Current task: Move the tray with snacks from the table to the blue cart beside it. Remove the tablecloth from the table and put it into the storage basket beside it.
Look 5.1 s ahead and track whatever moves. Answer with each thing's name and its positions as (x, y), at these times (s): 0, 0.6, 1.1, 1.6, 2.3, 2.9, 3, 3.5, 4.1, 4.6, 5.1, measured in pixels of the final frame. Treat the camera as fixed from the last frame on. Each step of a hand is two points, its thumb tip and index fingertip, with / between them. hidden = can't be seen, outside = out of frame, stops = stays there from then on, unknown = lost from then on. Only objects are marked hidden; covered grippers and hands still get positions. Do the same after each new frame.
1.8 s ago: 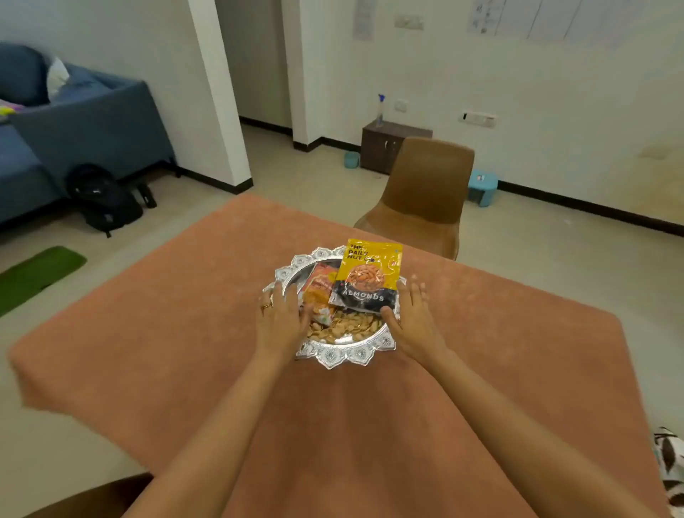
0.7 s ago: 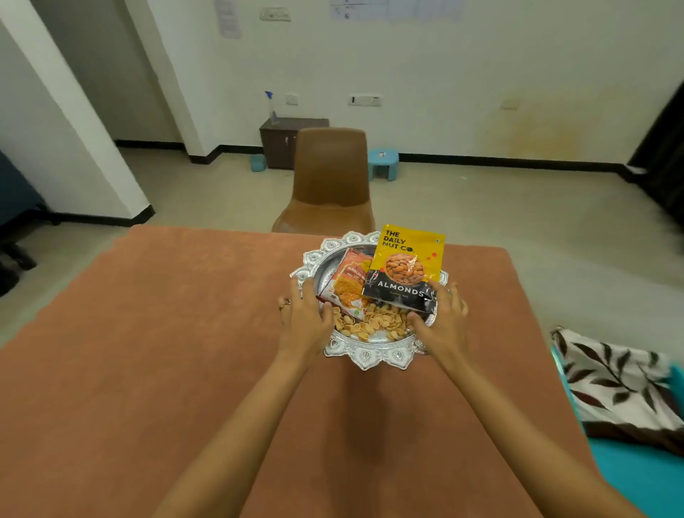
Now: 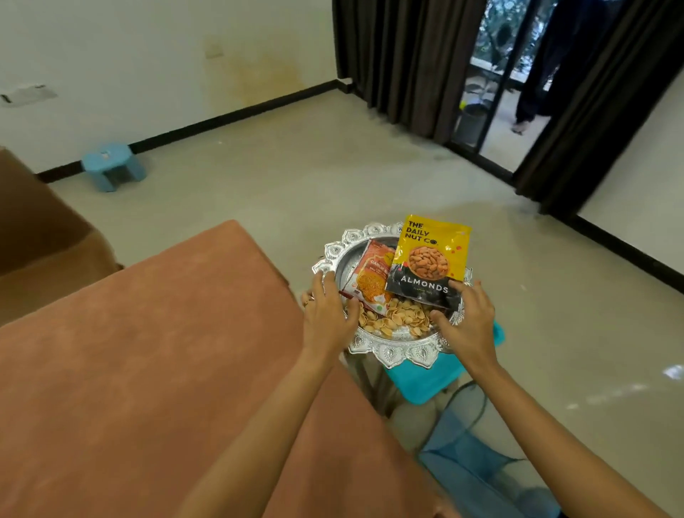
silver tray with snacks: (393, 294) (421, 338) (425, 344) (420, 328) stops
plain orange tablecloth: (171, 395) (171, 395) (171, 395) (171, 395) (159, 470) (170, 467) (175, 464) (171, 437) (173, 446) (164, 448) (165, 437)
left hand: (354, 298)/(335, 275) (403, 327)/(382, 309) (406, 342)/(387, 317) (269, 376)/(253, 377) outside outside outside outside/(77, 480) outside outside (104, 450)/(73, 425)
right hand: (431, 311)/(450, 281) (450, 340)/(460, 322) (452, 340)/(464, 327) (307, 418)/(326, 376) (217, 456)/(280, 401) (184, 449)/(219, 397) (171, 456)/(199, 401) (54, 497)/(98, 432) (95, 491)/(95, 445) outside/(65, 499) outside

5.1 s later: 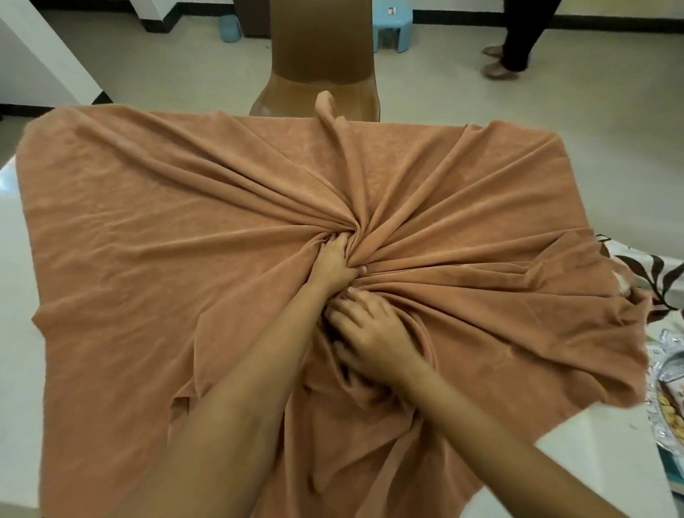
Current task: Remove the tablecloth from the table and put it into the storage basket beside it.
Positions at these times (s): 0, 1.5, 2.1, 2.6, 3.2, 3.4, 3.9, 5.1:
plain orange tablecloth: (331, 283) (326, 291) (314, 298) (314, 290) (326, 283) (331, 282) (349, 287) (336, 267)
left hand: (366, 271)/(351, 235) (356, 338)/(381, 332) (385, 397)/(394, 436) (341, 287)/(317, 315) (378, 314)/(322, 282) (378, 336)/(335, 292) (376, 369)/(376, 313) (306, 275)/(307, 247)
right hand: (328, 355)/(320, 330) (362, 280)/(416, 246) (368, 294)/(381, 248) (363, 314)/(378, 274) (416, 308)/(427, 313) (421, 282)/(461, 303) (408, 259)/(472, 284) (364, 283)/(375, 263)

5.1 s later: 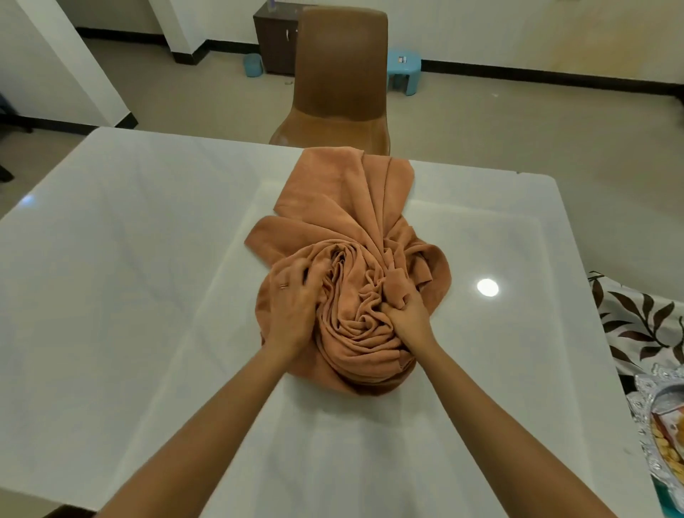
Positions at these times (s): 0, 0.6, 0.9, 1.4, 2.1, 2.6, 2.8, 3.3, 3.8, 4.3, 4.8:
plain orange tablecloth: (351, 283) (344, 304) (337, 299) (347, 349) (340, 329) (408, 338) (481, 370) outside outside outside outside
left hand: (323, 289)/(326, 263) (389, 301)/(312, 272) (368, 329)/(334, 268) (336, 386)/(394, 341) (282, 328)/(258, 338) (371, 280)/(372, 302) (488, 311)/(471, 325) outside outside outside outside
right hand: (376, 300)/(386, 282) (367, 342)/(361, 317) (427, 276)/(441, 284) (375, 289)/(382, 268) (373, 315)/(384, 276) (449, 314)/(449, 328) (533, 360)/(537, 352) outside outside outside outside

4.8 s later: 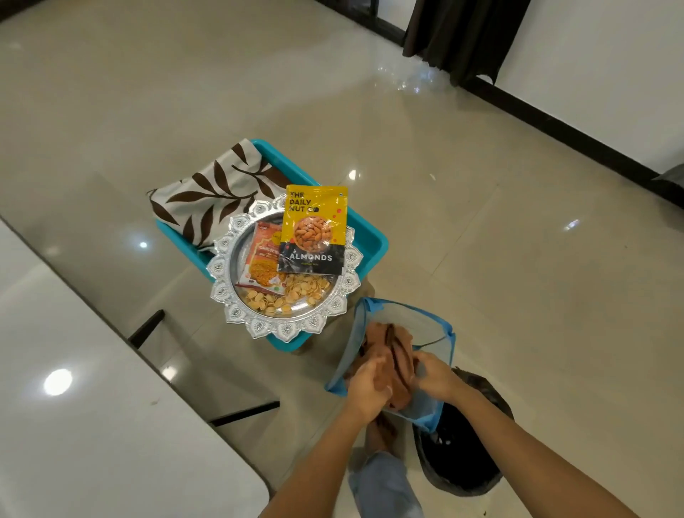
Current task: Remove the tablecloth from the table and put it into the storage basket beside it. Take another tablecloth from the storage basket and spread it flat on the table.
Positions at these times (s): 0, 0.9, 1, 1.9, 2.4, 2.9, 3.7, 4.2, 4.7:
plain orange tablecloth: (387, 361) (356, 370) (356, 370) hidden hidden hidden hidden hidden hidden
brown and white leaf-print tablecloth: (212, 198) (212, 198) (212, 198) (225, 191) outside outside outside outside outside
left hand: (386, 391)/(382, 363) (168, 273)/(162, 255) (133, 255)/(128, 240) (95, 233)/(97, 224) outside/(1, 236) outside outside outside outside
right hand: (408, 379)/(406, 365) (204, 261)/(205, 241) (173, 237)/(177, 218) (162, 208)/(168, 197) outside outside outside outside outside

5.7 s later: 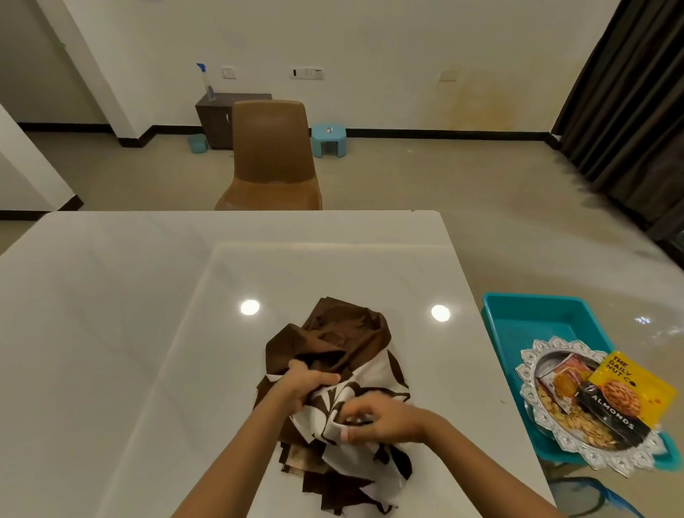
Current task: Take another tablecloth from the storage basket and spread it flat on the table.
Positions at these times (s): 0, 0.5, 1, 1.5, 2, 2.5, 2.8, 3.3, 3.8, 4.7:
brown and white leaf-print tablecloth: (337, 401) (326, 396) (309, 325) (328, 359) (326, 381) (346, 426) (340, 363) (340, 364) (355, 329) (322, 376)
left hand: (340, 370)/(320, 374) (315, 332)/(325, 324) (218, 266)/(215, 274) (213, 260)/(213, 253) (269, 422)/(266, 366) (257, 420)/(260, 419) (246, 280)/(239, 263) (294, 396)/(264, 356) (290, 405)/(252, 380) (102, 472)/(80, 445)
right hand: (342, 414)/(343, 419) (391, 360)/(361, 322) (388, 333)/(378, 328) (406, 263)/(398, 255) (371, 421)/(357, 370) (408, 370)/(409, 373) (394, 239)/(386, 229) (351, 428)/(388, 365) (345, 399)/(364, 345) (485, 352)/(502, 335)

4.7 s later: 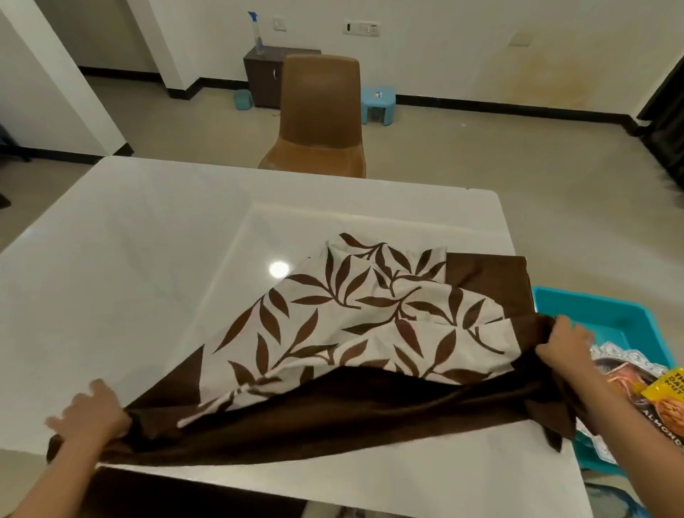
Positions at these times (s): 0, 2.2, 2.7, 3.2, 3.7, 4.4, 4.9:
brown and white leaf-print tablecloth: (358, 347) (349, 325) (354, 363) (373, 384) (391, 375) (368, 305) (372, 306)
left hand: (149, 402)/(131, 375) (235, 323)/(211, 333) (335, 322)/(321, 292) (309, 349)/(301, 335) (328, 321)/(309, 316) (309, 303)/(306, 308) (338, 322)/(319, 300)
right hand: (536, 349)/(556, 333) (392, 332)/(397, 295) (398, 435)/(371, 415) (426, 346)/(480, 339) (433, 313)/(480, 307) (374, 216)/(376, 201) (414, 266)/(445, 250)

